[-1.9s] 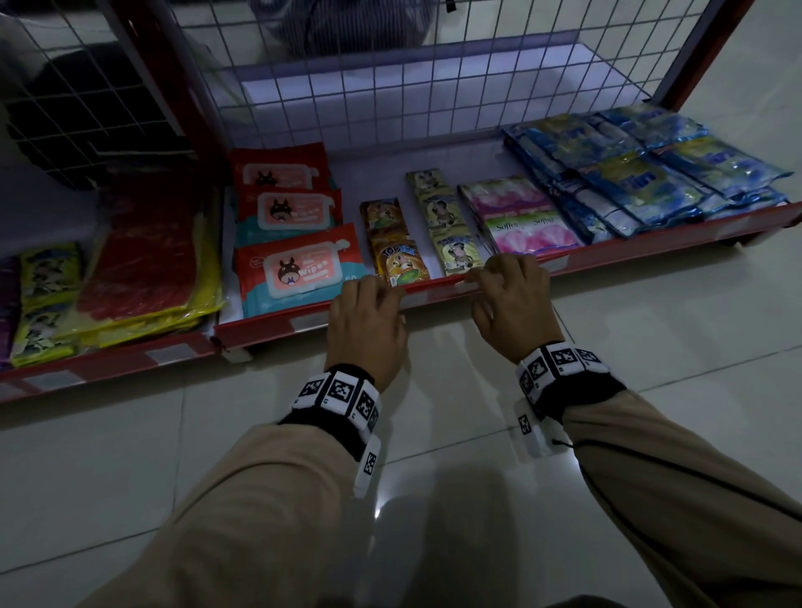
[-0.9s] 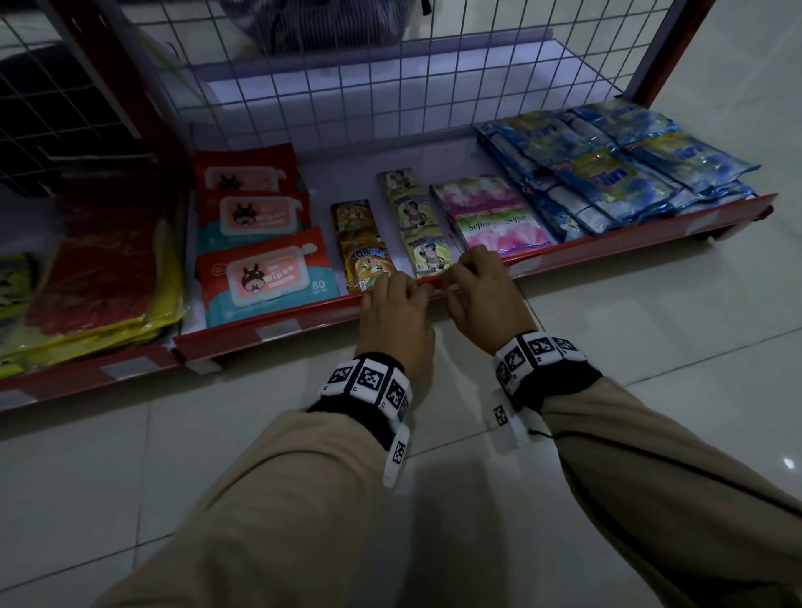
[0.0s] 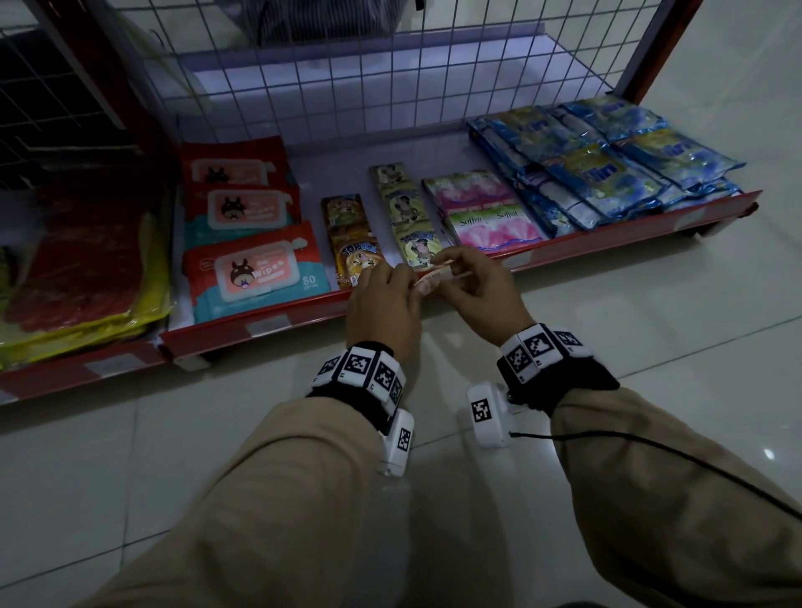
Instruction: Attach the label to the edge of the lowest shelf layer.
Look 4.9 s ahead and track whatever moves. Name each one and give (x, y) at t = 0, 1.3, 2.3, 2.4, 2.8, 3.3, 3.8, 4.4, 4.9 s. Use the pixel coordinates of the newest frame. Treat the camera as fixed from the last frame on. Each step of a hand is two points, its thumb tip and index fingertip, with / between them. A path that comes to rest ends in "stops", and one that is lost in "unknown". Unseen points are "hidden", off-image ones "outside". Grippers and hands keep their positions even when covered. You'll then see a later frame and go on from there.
left hand: (416, 284)/(410, 280) (424, 283)/(420, 276) (413, 287)/(420, 274) (411, 286)/(419, 275) (404, 288)/(415, 276) (383, 306)/(390, 284) (365, 294)/(370, 275) outside outside
right hand: (438, 283)/(436, 266) (462, 275)/(449, 270) (463, 278)/(458, 274) (463, 278)/(458, 274) (472, 280)/(462, 271) (482, 292)/(483, 272) (482, 274)/(471, 260) outside outside

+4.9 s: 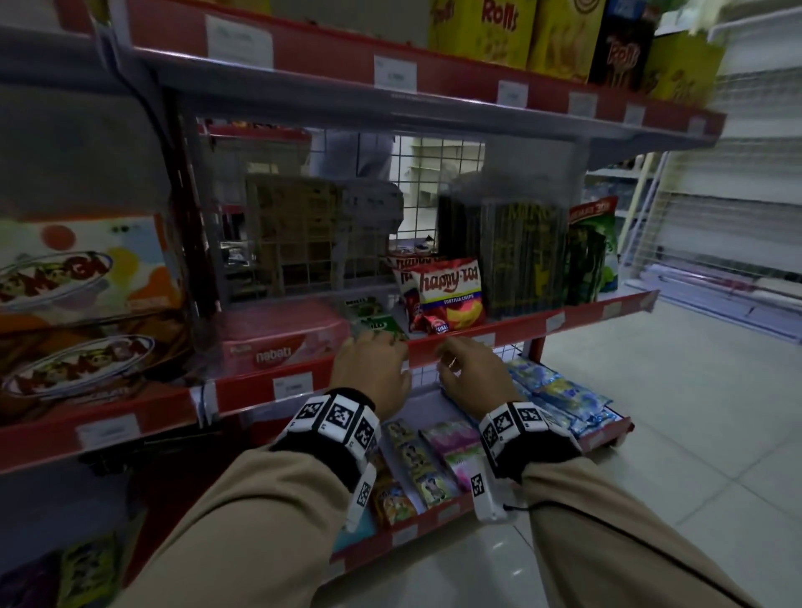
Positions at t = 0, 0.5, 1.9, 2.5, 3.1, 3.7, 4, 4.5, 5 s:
white 4,000 price label: (484, 340) (484, 340) (484, 340) (484, 340) (484, 307) (480, 317) (475, 331) (471, 341) (470, 342)
left hand: (412, 365)/(404, 348) (450, 361)/(446, 338) (474, 363)/(468, 334) (473, 362)/(474, 341) (480, 323)/(466, 317) (475, 334)/(466, 329) (474, 340)/(469, 323) (472, 340)/(456, 335) (469, 338)/(452, 335)
right hand: (441, 364)/(437, 356) (492, 357)/(494, 343) (502, 337)/(506, 324) (493, 343)/(492, 334) (488, 312)/(485, 299) (493, 310)/(490, 309) (485, 325)/(481, 322) (487, 337)/(480, 330) (488, 336)/(479, 330)

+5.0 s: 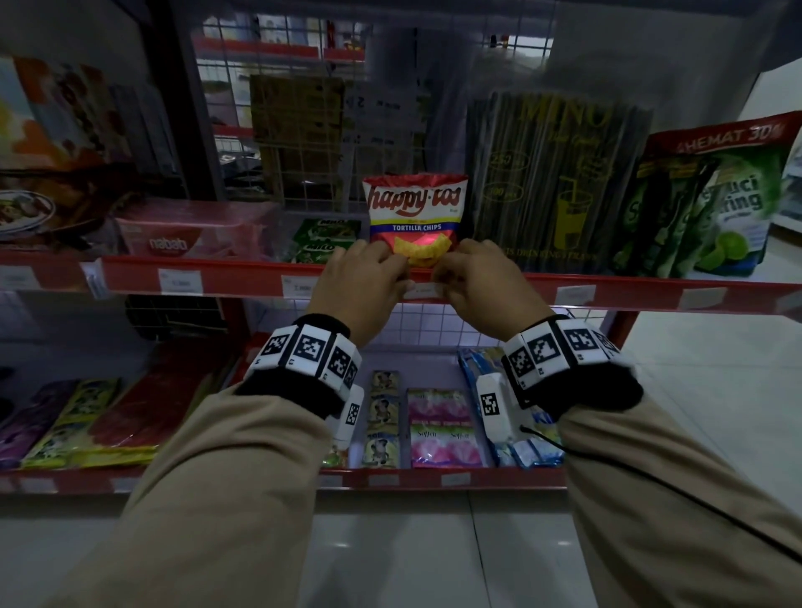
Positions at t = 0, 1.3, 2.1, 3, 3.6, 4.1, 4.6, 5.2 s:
left hand: (408, 279)/(395, 273) (400, 335)/(412, 307) (428, 522)/(434, 483) (439, 523)/(442, 473) (433, 502)/(437, 467) (443, 476)/(438, 470) (430, 488)/(438, 462) (428, 491)/(436, 471)
right hand: (440, 285)/(433, 274) (465, 317)/(459, 309) (471, 508)/(461, 478) (474, 501)/(465, 475) (466, 482)/(461, 478) (453, 479)/(455, 464) (471, 479)/(462, 472) (467, 485)/(465, 479)

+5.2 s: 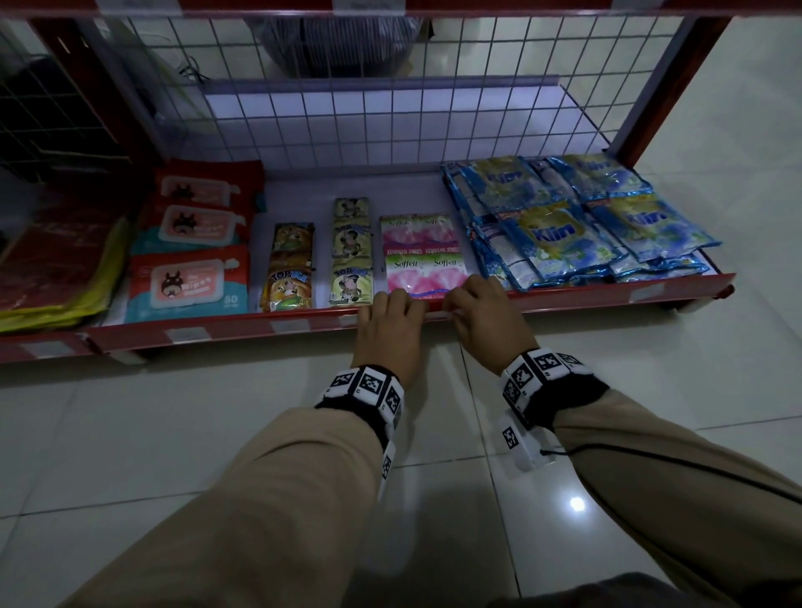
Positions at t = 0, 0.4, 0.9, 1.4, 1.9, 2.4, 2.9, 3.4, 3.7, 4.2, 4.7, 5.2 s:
left hand: (409, 325)/(419, 303) (405, 329)/(421, 301) (342, 333)/(366, 298) (312, 356)/(333, 322) (312, 357)/(334, 314) (316, 355)/(334, 316) (322, 343)/(331, 302) (406, 238)/(414, 216) (526, 61)/(554, 5) (555, 35)/outside (566, 30)/outside (570, 32)/outside
right hand: (455, 314)/(452, 308) (459, 323)/(452, 306) (432, 332)/(416, 307) (404, 342)/(390, 311) (399, 342)/(378, 310) (397, 341)/(378, 309) (412, 339)/(392, 306) (523, 215)/(516, 184) (661, 40)/outside (678, 22)/outside outside outside

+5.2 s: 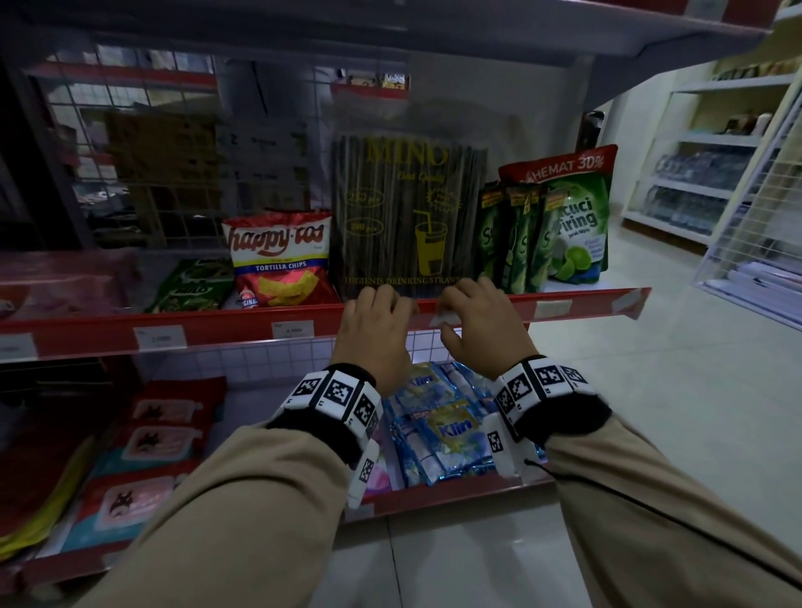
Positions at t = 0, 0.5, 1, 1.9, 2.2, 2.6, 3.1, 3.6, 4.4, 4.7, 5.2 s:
small white price label: (444, 318) (442, 289) (427, 302) (422, 306) (426, 291) (423, 306) (420, 314) stops
left hand: (401, 345)/(409, 305) (412, 312)/(412, 280) (410, 299)/(409, 298) (403, 307)/(407, 300) (402, 306)/(401, 289) (405, 306)/(403, 300) (407, 307)/(407, 301) (404, 310)/(407, 309) (400, 308)/(401, 304) (394, 308)/(391, 302) (373, 311)/(377, 304)
right hand: (441, 322)/(441, 307) (449, 290)/(452, 274) (440, 298)/(435, 296) (441, 301)/(434, 301) (439, 289)/(432, 285) (434, 306)/(430, 300) (432, 314)/(430, 308) (437, 315)/(428, 312) (450, 314)/(433, 308) (448, 313)/(436, 305) (456, 315)/(450, 308)

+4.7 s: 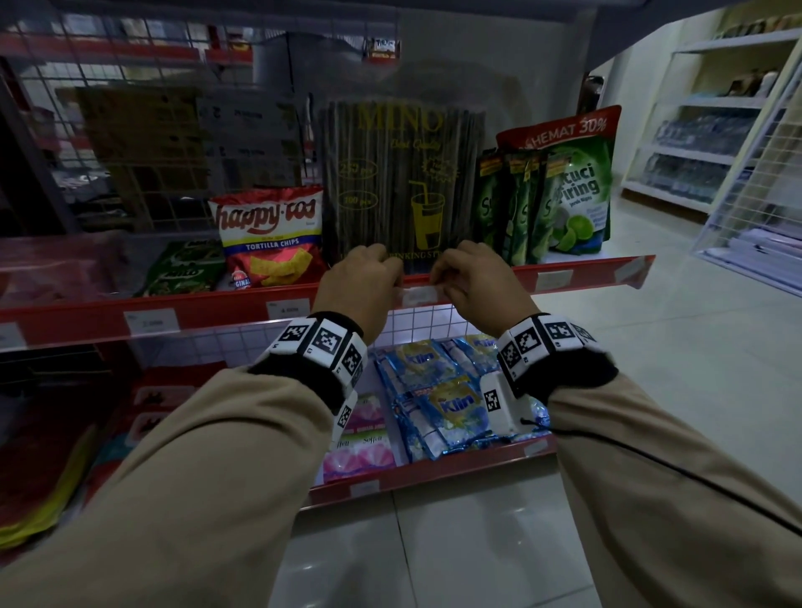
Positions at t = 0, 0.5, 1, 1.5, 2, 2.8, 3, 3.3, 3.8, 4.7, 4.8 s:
off-white price label: (553, 280) (553, 280) (553, 280) (553, 280) (553, 280) (553, 280) (553, 280) (554, 284) (562, 260) (550, 275) (552, 277)
left hand: (392, 284)/(389, 279) (370, 288)/(375, 280) (421, 294)/(419, 277) (515, 299)/(508, 269) (532, 295)/(522, 264) (536, 292)/(533, 274) (540, 296)/(535, 277) (540, 300)/(536, 279) (552, 280)/(532, 259) (549, 271)/(543, 265) (550, 271)/(543, 267)
right hand: (448, 288)/(435, 280) (456, 290)/(449, 283) (499, 295)/(498, 284) (579, 296)/(579, 275) (585, 282)/(584, 270) (564, 280)/(567, 268) (565, 281)/(565, 271) (553, 287)/(556, 276) (569, 256)/(570, 250) (564, 272)/(560, 266) (565, 272)/(558, 268)

